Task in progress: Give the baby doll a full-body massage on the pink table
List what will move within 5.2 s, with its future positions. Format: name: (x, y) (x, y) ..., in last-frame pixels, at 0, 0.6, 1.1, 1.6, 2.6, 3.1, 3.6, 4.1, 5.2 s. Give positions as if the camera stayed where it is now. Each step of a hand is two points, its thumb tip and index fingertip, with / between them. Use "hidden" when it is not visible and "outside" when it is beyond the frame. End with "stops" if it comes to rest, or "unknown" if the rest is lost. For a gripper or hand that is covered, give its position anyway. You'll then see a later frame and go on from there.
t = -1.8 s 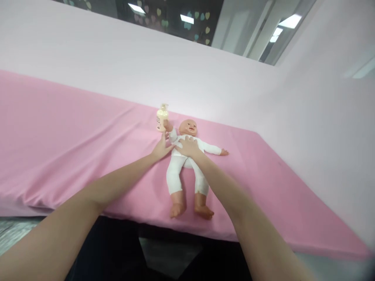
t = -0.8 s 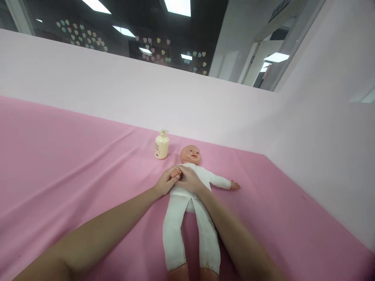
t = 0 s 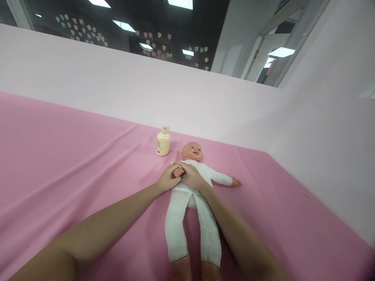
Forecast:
left hand: (179, 177)/(181, 174) (182, 172)/(179, 174) (186, 176)/(184, 166) (185, 173)/(184, 170) (182, 169)/(183, 162) (183, 173)/(180, 159) (180, 174)/(180, 157) (177, 177)/(179, 157) (183, 170)/(183, 163)
right hand: (181, 176)/(172, 165) (174, 174)/(173, 168) (177, 171)/(173, 164) (180, 167)/(175, 169) (181, 168)/(177, 166) (181, 174)/(175, 165) (183, 175)/(174, 165) (181, 172)/(174, 165) (181, 166)/(176, 168)

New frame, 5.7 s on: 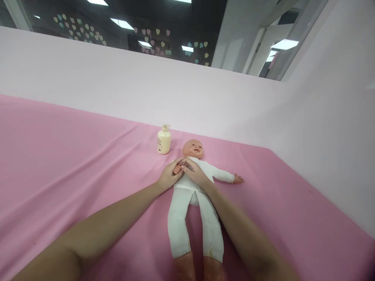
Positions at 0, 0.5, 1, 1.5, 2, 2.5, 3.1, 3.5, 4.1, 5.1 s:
left hand: (184, 169)/(185, 159) (183, 170)/(186, 167) stops
right hand: (182, 165)/(179, 166) (184, 163)/(181, 159) (180, 166)/(178, 159) (180, 167)/(176, 162) (180, 166)/(177, 164) (180, 166)/(176, 164) (183, 163)/(176, 162) (183, 164)/(176, 164) (177, 173)/(176, 164) (177, 173)/(176, 165)

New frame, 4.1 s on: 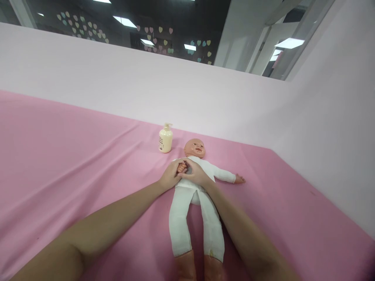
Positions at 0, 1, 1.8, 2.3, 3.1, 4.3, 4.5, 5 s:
right hand: (179, 172)/(178, 163) (179, 172)/(178, 164) (179, 172)/(178, 164) (179, 172)/(177, 164) (183, 164)/(177, 162) (180, 170)/(179, 166) (180, 170)/(178, 166) (178, 173)/(177, 162)

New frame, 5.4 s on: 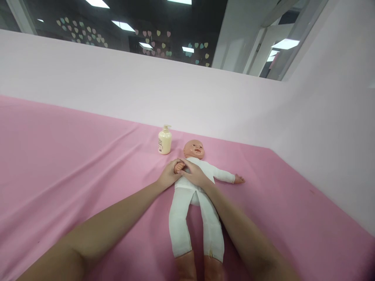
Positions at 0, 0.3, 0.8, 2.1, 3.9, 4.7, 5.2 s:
left hand: (184, 172)/(185, 165) (184, 171)/(184, 166) (185, 168)/(179, 171) (179, 163)/(176, 171) (179, 161)/(177, 168) (182, 166)/(176, 169) (176, 160)/(177, 169)
right hand: (179, 171)/(176, 158) (179, 170)/(176, 159) (178, 171)/(175, 162) (179, 168)/(175, 166) (180, 170)/(174, 164) (180, 169)/(175, 166) (181, 169)/(175, 168)

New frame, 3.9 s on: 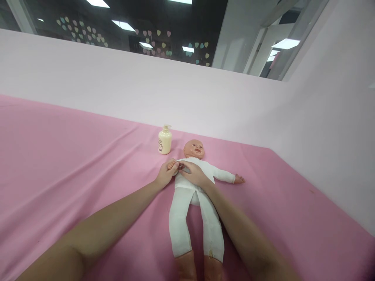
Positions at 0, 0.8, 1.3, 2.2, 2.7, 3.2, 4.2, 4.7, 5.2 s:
left hand: (179, 161)/(177, 168) (182, 165)/(176, 169) (176, 160)/(177, 169) (176, 160)/(176, 167) (172, 156)/(174, 164) (172, 156)/(174, 165) (145, 147)/(148, 150) (144, 151)/(146, 150) (165, 162)/(170, 162)
right hand: (180, 170)/(174, 164) (180, 169)/(175, 166) (180, 169)/(175, 167) (180, 169)/(175, 168) (181, 170)/(175, 168) (180, 169)/(175, 168) (181, 169)/(176, 169) (182, 178)/(176, 176) (199, 240)/(176, 216)

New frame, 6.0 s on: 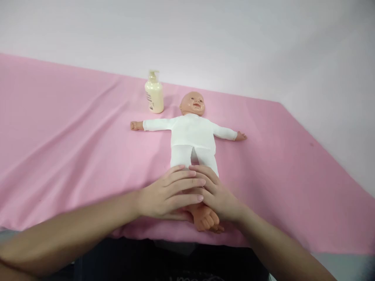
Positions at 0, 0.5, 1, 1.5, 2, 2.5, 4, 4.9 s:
left hand: (193, 214)/(201, 200) (190, 210)/(201, 195) (189, 214)/(201, 182) (192, 206)/(202, 182) (191, 203)/(203, 183) (189, 200)/(203, 182) (185, 198)/(193, 174) (181, 204)/(191, 179)
right hand: (190, 197)/(182, 187) (186, 200)/(174, 190) (193, 223)/(186, 210) (190, 235)/(190, 212) (191, 231)/(195, 218) (203, 218)/(195, 214) (195, 229)/(188, 194) (190, 236)/(208, 205)

